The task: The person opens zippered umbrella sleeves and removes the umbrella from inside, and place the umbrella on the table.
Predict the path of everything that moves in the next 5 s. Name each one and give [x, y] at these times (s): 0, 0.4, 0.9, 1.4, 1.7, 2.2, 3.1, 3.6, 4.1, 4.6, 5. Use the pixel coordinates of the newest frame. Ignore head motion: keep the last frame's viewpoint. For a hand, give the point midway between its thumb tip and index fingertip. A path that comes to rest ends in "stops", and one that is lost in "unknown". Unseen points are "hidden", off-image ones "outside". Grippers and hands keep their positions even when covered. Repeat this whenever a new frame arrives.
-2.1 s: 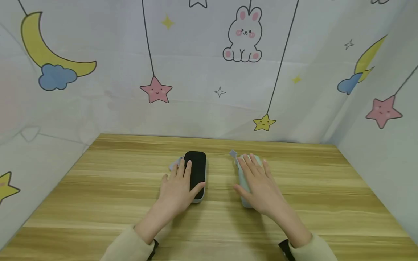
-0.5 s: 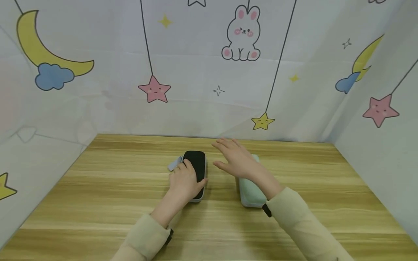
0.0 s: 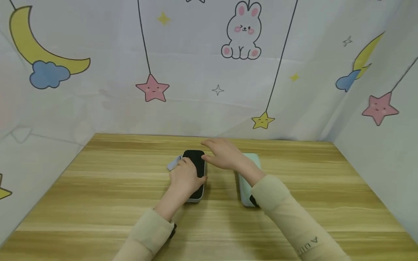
right hand: [198, 150] [192, 149] [191, 150] [199, 148] [198, 151] [199, 154] [198, 156] [198, 156] [200, 158] stops

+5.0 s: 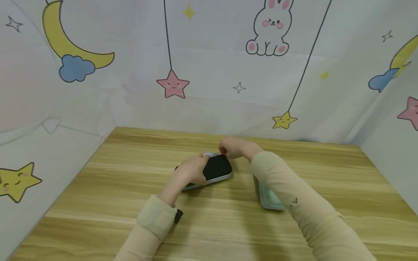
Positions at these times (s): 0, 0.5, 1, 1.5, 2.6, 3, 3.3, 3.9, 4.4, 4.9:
left hand: [204, 167] [204, 167] [205, 166] [205, 167] [206, 166] [206, 166] [204, 172] [204, 176] stops
right hand: [220, 154] [225, 157] [228, 158] [230, 160] [232, 165] stops

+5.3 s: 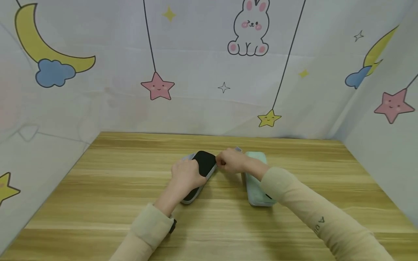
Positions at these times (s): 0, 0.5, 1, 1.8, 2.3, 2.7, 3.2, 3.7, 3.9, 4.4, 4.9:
left hand: [196, 177] [197, 176] [198, 165] [196, 168] [197, 170] stops

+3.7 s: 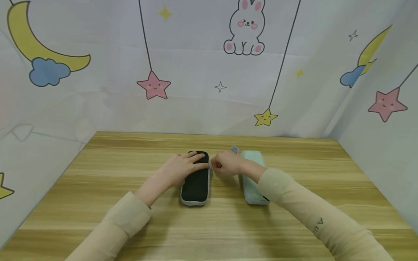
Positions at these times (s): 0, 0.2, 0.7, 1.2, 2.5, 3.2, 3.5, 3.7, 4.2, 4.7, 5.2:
left hand: [194, 169] [194, 169] [196, 171] [196, 171] [196, 172] [197, 173] [199, 177] stops
right hand: [212, 169] [211, 170] [213, 172] [213, 172] [217, 179] [220, 182] [220, 184] [220, 184] [224, 184] [228, 183] [229, 183]

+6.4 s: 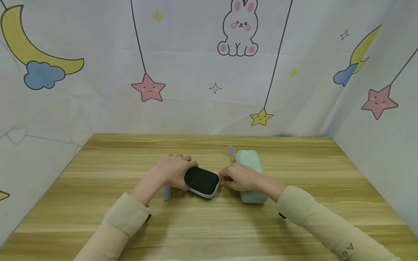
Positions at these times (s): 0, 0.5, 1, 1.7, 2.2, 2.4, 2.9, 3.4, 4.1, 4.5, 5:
left hand: [190, 176] [190, 177] [189, 179] [189, 181] [187, 184] [187, 184] [188, 186] [188, 183] [184, 183] stops

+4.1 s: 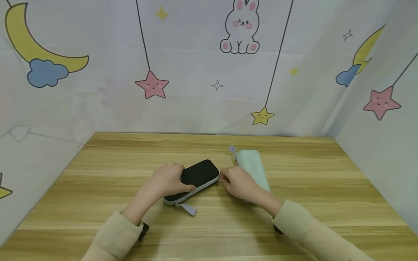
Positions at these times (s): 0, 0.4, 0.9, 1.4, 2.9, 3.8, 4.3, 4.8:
right hand: [219, 181] [219, 181] [218, 182] [215, 184] [210, 193] [205, 197] [199, 200] [196, 203]

